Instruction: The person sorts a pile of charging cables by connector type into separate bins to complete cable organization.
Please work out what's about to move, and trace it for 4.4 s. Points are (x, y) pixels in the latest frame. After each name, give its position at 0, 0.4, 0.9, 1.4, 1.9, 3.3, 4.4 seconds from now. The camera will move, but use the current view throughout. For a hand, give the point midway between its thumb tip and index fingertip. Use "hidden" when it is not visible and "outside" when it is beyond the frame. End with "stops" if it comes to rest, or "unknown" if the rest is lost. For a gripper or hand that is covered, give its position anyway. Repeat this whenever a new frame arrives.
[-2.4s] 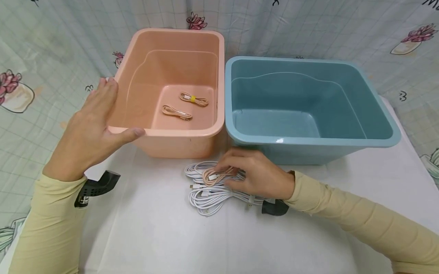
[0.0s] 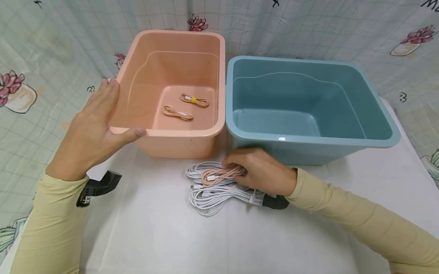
peach coiled charging cable: (222, 176) (224, 176) (223, 180) (222, 182) (220, 186) (215, 185) (203, 189)
right hand: (228, 173) (228, 177) (225, 183) (224, 188) (221, 192) (218, 191) (212, 194)

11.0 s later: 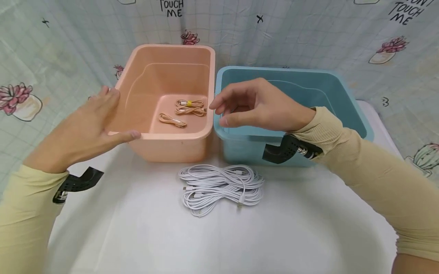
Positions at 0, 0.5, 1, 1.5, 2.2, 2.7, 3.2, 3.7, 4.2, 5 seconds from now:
white coiled charging cable: (220, 191) (220, 191) (220, 191) (220, 191) (220, 191) (220, 191) (220, 191) (217, 190) (217, 190) (214, 200)
left hand: (125, 107) (149, 73) (195, 56) (224, 63) (234, 79) stops
right hand: (216, 117) (237, 149) (238, 184) (221, 189) (211, 188) (216, 179) (214, 183) (218, 193) (218, 193) (215, 201)

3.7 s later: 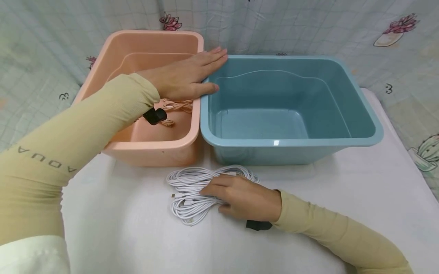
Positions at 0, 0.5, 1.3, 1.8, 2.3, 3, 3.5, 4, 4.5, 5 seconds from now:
white coiled charging cable: (208, 197) (208, 198) (204, 213) (203, 205) (199, 200) (201, 191) (209, 174) (230, 126) (248, 84) (263, 76)
right hand: (210, 201) (209, 201) (205, 214) (206, 207) (206, 199) (210, 191) (222, 170) (244, 125) (257, 86) (266, 76)

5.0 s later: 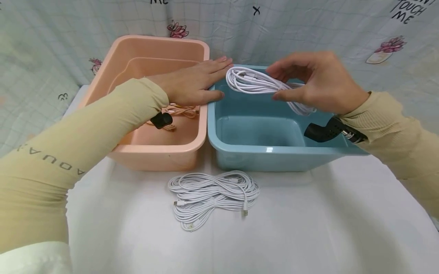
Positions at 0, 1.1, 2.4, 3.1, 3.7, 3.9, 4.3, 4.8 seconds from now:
white coiled charging cable: (271, 86) (259, 130) stops
right hand: (271, 86) (270, 92) (260, 105) (230, 178) (215, 198) (212, 195) (208, 193) (207, 187)

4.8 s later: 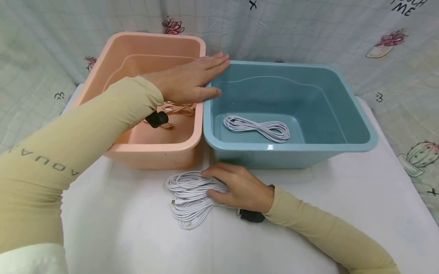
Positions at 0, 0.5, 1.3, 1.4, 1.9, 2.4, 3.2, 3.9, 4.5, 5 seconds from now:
right hand: (204, 185) (204, 182) (206, 186) (206, 187) (204, 188) (205, 188) (205, 189) (207, 191) (209, 191) (211, 192)

